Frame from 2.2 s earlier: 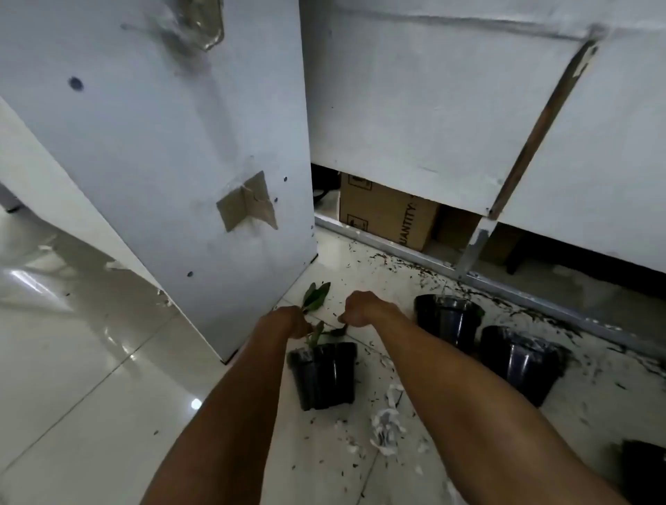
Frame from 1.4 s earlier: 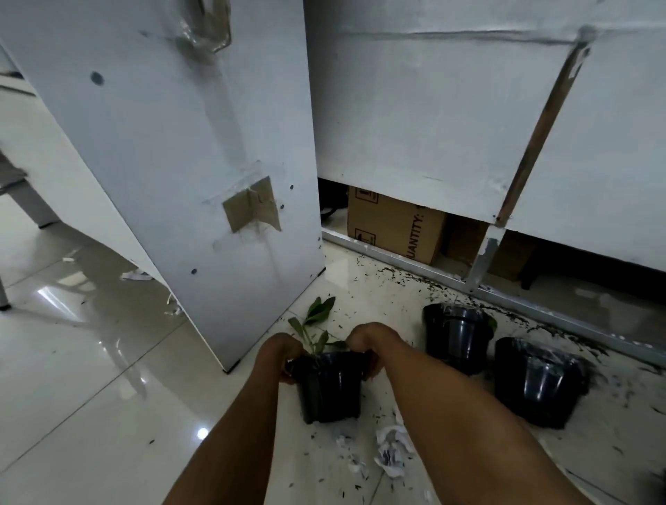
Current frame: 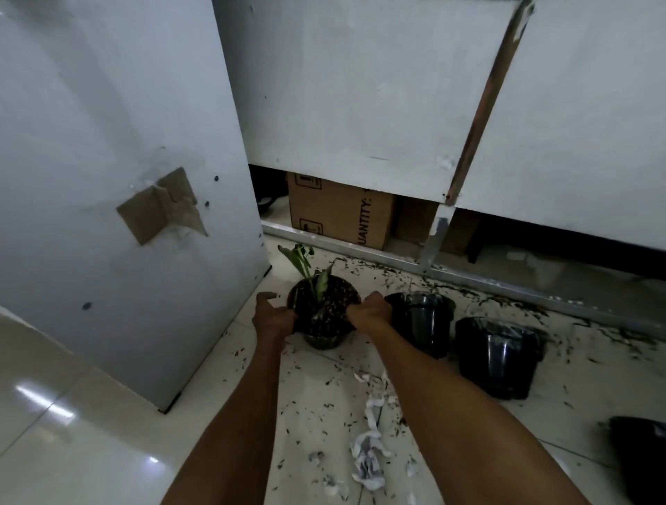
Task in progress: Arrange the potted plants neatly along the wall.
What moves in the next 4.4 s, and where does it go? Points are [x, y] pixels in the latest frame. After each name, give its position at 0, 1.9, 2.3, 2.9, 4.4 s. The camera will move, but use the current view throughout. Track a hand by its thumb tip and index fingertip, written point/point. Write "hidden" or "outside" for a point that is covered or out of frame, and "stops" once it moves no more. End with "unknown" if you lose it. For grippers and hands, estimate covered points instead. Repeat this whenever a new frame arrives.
black pot with tall leafy plant: [323, 310] [320, 247] stops
black pot with small broad-leaf seedling: [420, 323] [420, 323] [420, 323] [416, 325] [388, 276]
left hand: [298, 310]/[286, 300] [294, 256]/[290, 255] [350, 293]/[350, 290] [396, 300]/[389, 318] [369, 284]/[363, 276]
right hand: [349, 311]/[360, 309] [340, 252]/[340, 264] [389, 263]/[388, 265] [440, 294]/[448, 305] [406, 282]/[413, 285]

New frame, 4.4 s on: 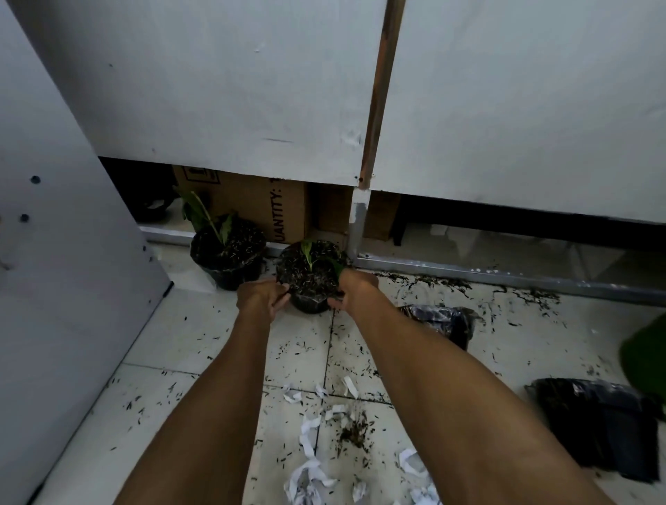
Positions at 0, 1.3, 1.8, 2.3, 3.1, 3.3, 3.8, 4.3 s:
black pot with small broad-leaf seedling: [311, 275] [327, 269] stops
black pot with thin sprout: [442, 325] [442, 325] [442, 325] [436, 343] [445, 300] [444, 293] [439, 277] [438, 277]
left hand: [290, 288]/[283, 278] [315, 276]/[303, 282] [352, 304]/[358, 308] [406, 291]/[393, 304] [414, 303]/[413, 290] [411, 297]/[410, 287] [407, 285]/[412, 279] [410, 291]/[403, 292]
right hand: [329, 279]/[339, 280] [362, 283]/[372, 284] [438, 281]/[446, 286] [480, 310]/[483, 325] [477, 309]/[473, 309] [476, 306]/[471, 307] [472, 295]/[468, 300] [483, 295]/[480, 295]

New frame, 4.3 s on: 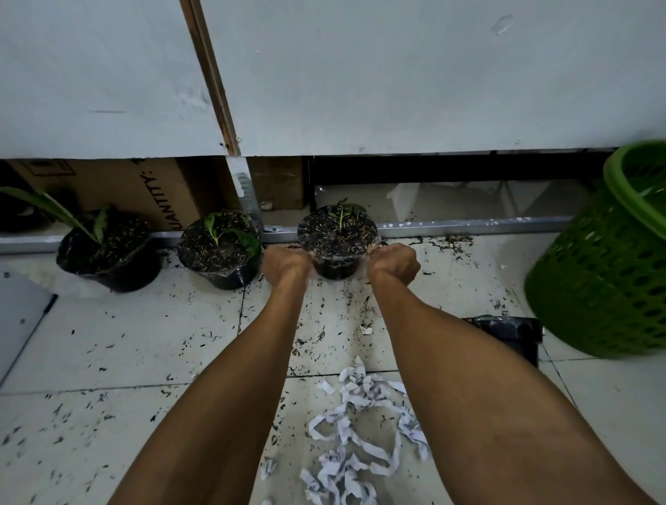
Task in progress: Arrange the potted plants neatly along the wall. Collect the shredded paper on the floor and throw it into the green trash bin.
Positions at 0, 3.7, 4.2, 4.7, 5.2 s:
black pot with drooping leaves: [510, 336] [445, 234] stops
large bunch of shredded paper strips: [359, 432] [359, 432] [359, 432] [359, 432] [345, 441]
right hand: [380, 251]/[377, 252] [479, 246]/[480, 247] [495, 259]/[488, 257] [410, 373]/[421, 344] [342, 488]/[336, 380]

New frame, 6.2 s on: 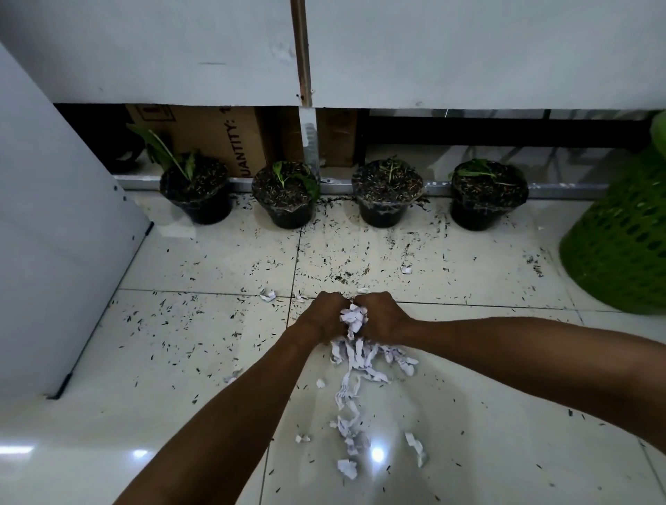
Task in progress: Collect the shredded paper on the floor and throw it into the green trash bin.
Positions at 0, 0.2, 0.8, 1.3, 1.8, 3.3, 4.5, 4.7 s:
large bunch of shredded paper strips: [356, 338] [362, 323] [508, 186] outside outside [609, 260] stops
left hand: [351, 321]/[347, 319] [360, 304]/[348, 307] [536, 191]/[522, 186] outside outside outside [496, 274]/[488, 248] [493, 275]/[487, 248]
right hand: [358, 325]/[364, 319] [375, 306]/[379, 310] [540, 196]/[551, 191] outside outside outside [544, 265]/[534, 258] [546, 230]/[544, 217]

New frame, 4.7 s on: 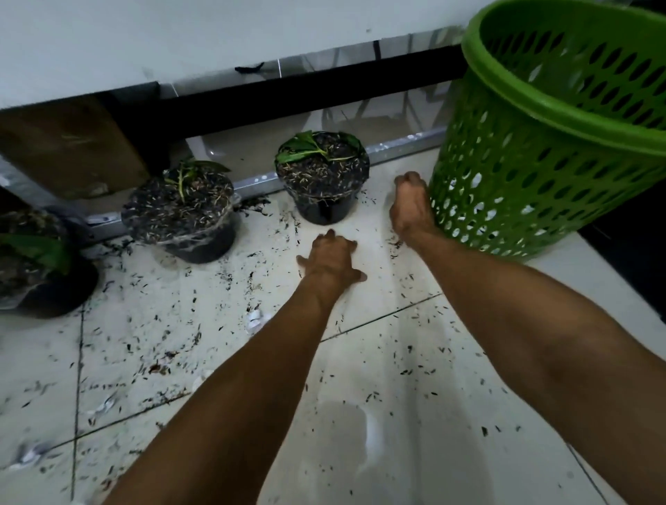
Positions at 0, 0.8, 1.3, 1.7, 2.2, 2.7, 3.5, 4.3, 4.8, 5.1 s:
small bunch of shredded paper scraps: [99, 411] [254, 386] [142, 478] [139, 490] [139, 490] outside [120, 493] [111, 484] [101, 472] [116, 464]
left hand: [365, 278]/[352, 241] [251, 368]/[275, 343] [117, 500]/[135, 467] outside outside outside outside [42, 487]/outside outside/[61, 424] outside/[47, 446]
right hand: [408, 201]/[402, 185] [289, 319]/[288, 302] [179, 469]/[152, 450] outside outside outside outside outside/[142, 410] outside/[102, 386] outside/[129, 383]

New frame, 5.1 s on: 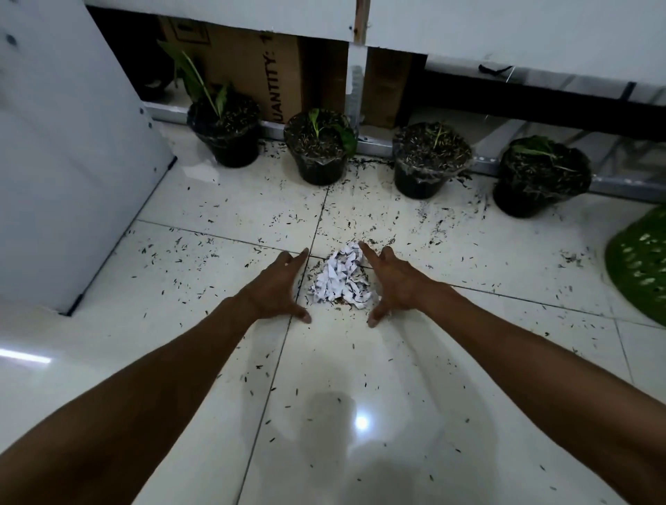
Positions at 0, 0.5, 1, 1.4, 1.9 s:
small bunch of shredded paper scraps: [339, 278] [339, 265] [371, 215] [519, 178] outside
left hand: [314, 323]/[306, 248] [336, 277]/[331, 270] [362, 231]/[361, 217] [508, 200]/[496, 184] outside
right hand: [368, 324]/[360, 240] [340, 287]/[342, 264] [371, 234]/[378, 229] [518, 200]/[532, 205] outside

